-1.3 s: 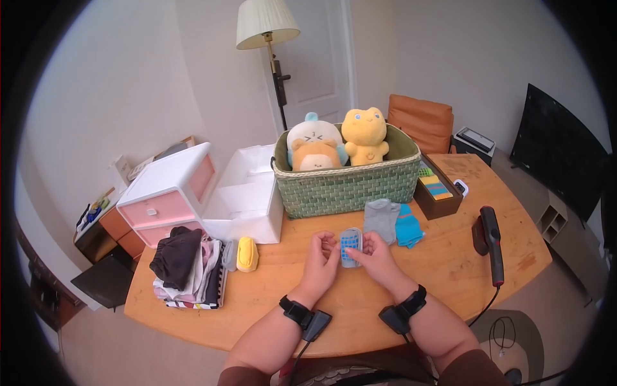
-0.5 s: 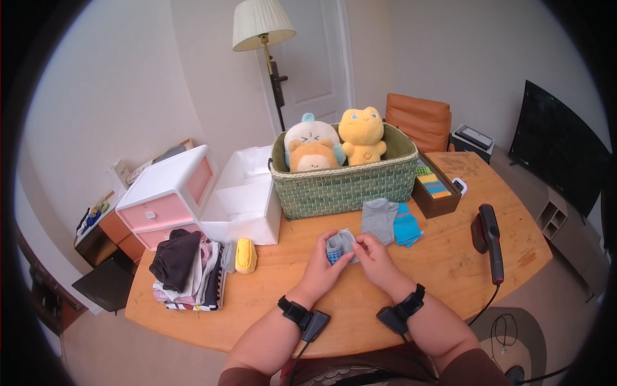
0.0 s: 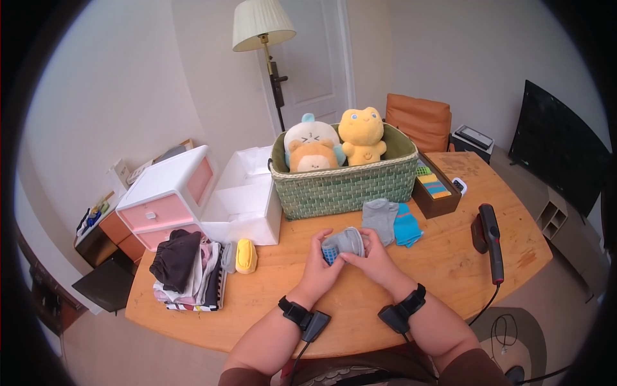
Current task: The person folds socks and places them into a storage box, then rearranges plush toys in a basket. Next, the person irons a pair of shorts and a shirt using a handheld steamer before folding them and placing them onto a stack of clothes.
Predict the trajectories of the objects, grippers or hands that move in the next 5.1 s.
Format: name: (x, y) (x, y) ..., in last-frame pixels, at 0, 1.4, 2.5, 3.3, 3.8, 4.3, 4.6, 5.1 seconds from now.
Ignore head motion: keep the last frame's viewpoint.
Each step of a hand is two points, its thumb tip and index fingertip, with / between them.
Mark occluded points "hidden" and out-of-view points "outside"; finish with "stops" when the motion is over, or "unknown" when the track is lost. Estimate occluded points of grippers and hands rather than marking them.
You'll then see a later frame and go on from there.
gray socks with blue grip dots: (343, 245) (336, 246) (344, 243) (362, 237) (366, 245) (367, 243) (361, 244) (367, 246)
left hand: (343, 255)/(330, 230) (319, 232)/(319, 232) (327, 243)/(339, 235) (337, 248)/(341, 245) (346, 265)/(349, 243) (341, 248)/(343, 246) (329, 245)/(325, 241) (339, 245)/(345, 239)
right hand: (345, 250)/(352, 233) (346, 255)/(347, 250) (361, 233)/(353, 243) (388, 218)/(387, 212) (387, 220)/(387, 214) (389, 219)/(388, 213) (387, 220)/(387, 213) (386, 223)/(385, 215)

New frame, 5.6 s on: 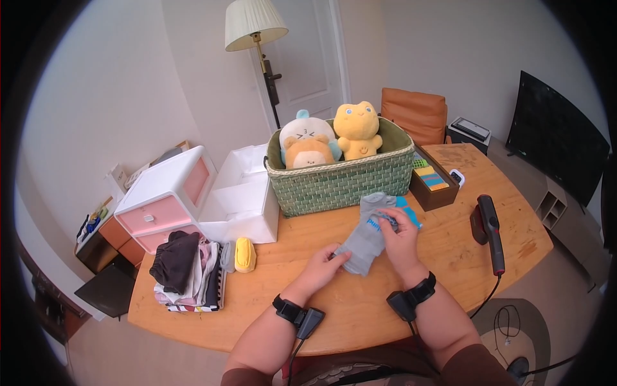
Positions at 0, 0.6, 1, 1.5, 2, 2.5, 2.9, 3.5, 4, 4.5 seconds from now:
gray socks with blue grip dots: (364, 245) (351, 233) (351, 237) (347, 231) (323, 239) (313, 237) (314, 237) (337, 245) stops
left hand: (350, 252)/(352, 258) (324, 234)/(324, 231) (324, 234)/(325, 235) (323, 236)/(318, 227) (302, 228)/(293, 219) (336, 262)/(333, 249) (335, 261)/(334, 253) (340, 262)/(341, 259) (336, 264)/(339, 262) (341, 267)/(338, 263)
right hand: (380, 219)/(378, 211) (380, 216)/(377, 207) (378, 217)/(375, 209) (379, 219)/(382, 208) (356, 256)/(352, 249) (348, 260)/(339, 250) (350, 262)/(340, 247) (351, 261)/(353, 258) (351, 259)/(352, 255) (353, 265)/(352, 259)

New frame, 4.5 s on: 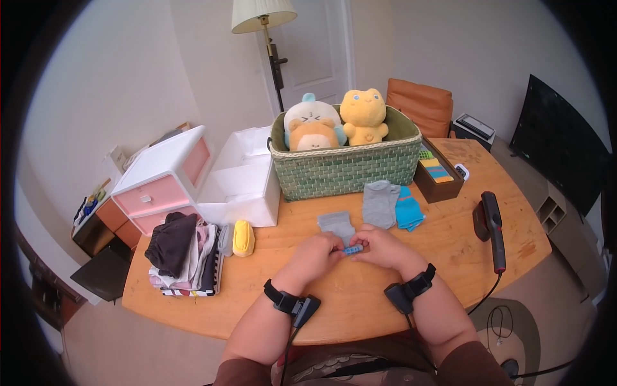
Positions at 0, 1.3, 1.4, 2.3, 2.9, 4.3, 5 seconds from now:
left hand: (342, 255)/(339, 250) (343, 246)/(340, 241) (344, 250)/(341, 244) (342, 244)/(341, 237) (344, 255)/(341, 246) (342, 243)/(332, 236) (341, 233)/(331, 225)
right hand: (354, 253)/(354, 247) (352, 243)/(352, 240) (352, 244)/(352, 240) (351, 243)/(353, 236) (353, 252)/(355, 247) (353, 248)/(350, 230) (347, 232)/(345, 222)

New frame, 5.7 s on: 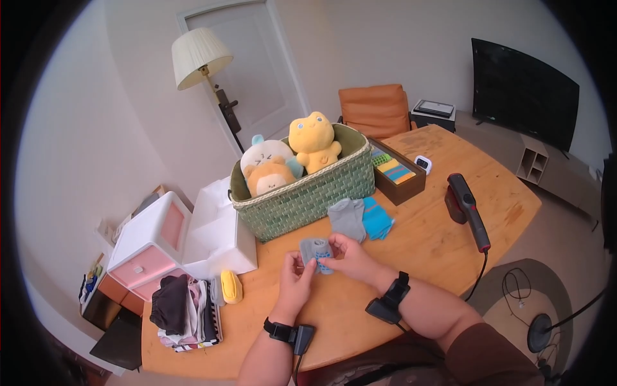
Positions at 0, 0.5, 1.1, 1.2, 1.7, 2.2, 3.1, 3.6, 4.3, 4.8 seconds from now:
gray socks with blue grip dots: (316, 254) (317, 250) (315, 253) (316, 252) (317, 253) (320, 256) (325, 261) (325, 262) (324, 262) (324, 244)
left hand: (315, 262)/(307, 257) (312, 261)/(301, 252) (309, 258)/(303, 258) (310, 260)/(309, 257) (307, 261)/(311, 250) (317, 268)/(308, 247) (327, 276)/(316, 248) (328, 277)/(316, 247) (330, 277)/(306, 240) (324, 265)/(312, 261)
right hand: (319, 262)/(319, 248) (320, 258)/(323, 245) (319, 262)/(322, 249) (321, 261)/(324, 247) (320, 264)/(324, 250) (321, 259)/(322, 249) (327, 265)/(322, 262) (326, 255)/(326, 264) (324, 258)/(317, 259) (333, 237)/(321, 234)

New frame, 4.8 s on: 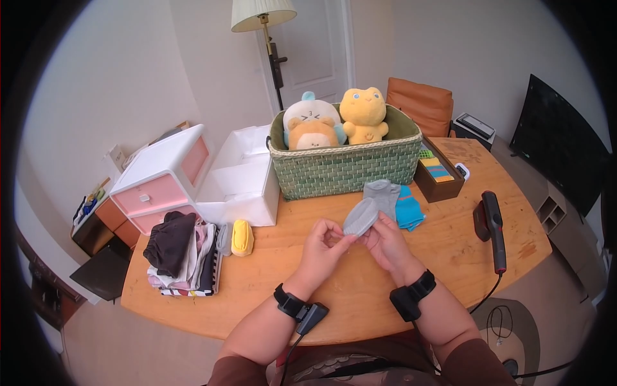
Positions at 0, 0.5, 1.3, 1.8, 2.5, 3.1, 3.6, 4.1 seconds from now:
gray socks with blue grip dots: (360, 218) (359, 215) (347, 224) (349, 233) (350, 239) (336, 226) (344, 223) (343, 221)
left hand: (353, 239)/(341, 232) (355, 246)/(344, 230) (351, 239)/(343, 213) (350, 245)/(349, 223) (338, 228)/(343, 233) (315, 215)/(329, 227) (335, 222)/(339, 219) (335, 229)/(334, 211)
right hand: (371, 213)/(359, 207) (373, 214)/(361, 207) (360, 223)/(354, 213) (351, 232)/(353, 217) (357, 219)/(350, 232) (347, 239)/(346, 213) (355, 229)/(354, 208) (358, 228)/(355, 205)

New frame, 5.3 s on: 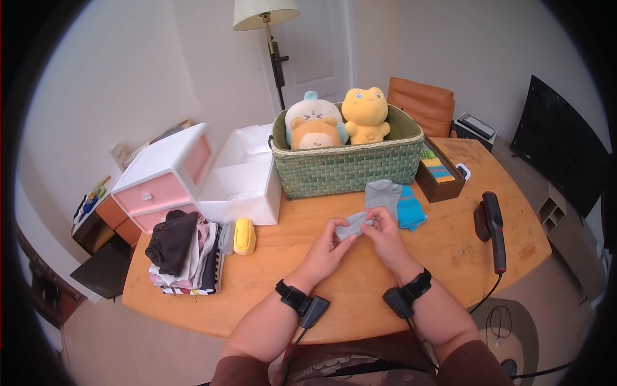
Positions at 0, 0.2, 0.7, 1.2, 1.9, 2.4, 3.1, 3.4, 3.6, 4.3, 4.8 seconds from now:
gray socks with blue grip dots: (354, 225) (352, 228) (329, 228) (267, 230) (258, 236) stops
gray pair of socks: (383, 198) (383, 198) (383, 198) (383, 198) (382, 202) (379, 208) (370, 214) (374, 208) (374, 208) (352, 273) (354, 270)
left hand: (353, 239)/(346, 226) (353, 241)/(344, 226) (332, 236)/(324, 220) (274, 236)/(261, 226) (300, 230)/(292, 221) (309, 236)/(305, 227) (311, 239)/(308, 231) (312, 240)/(309, 232) (313, 241)/(310, 233) (314, 237)/(307, 229) (332, 278)/(329, 267)
right hand: (362, 227)/(368, 216) (357, 228)/(363, 218) (356, 232)/(358, 218) (354, 234)/(357, 222) (375, 236)/(374, 223) (365, 237)/(367, 224) (366, 233)/(371, 226) (376, 217)/(383, 211) (377, 215)/(385, 209) (359, 246)/(357, 241) (364, 240)/(361, 235)

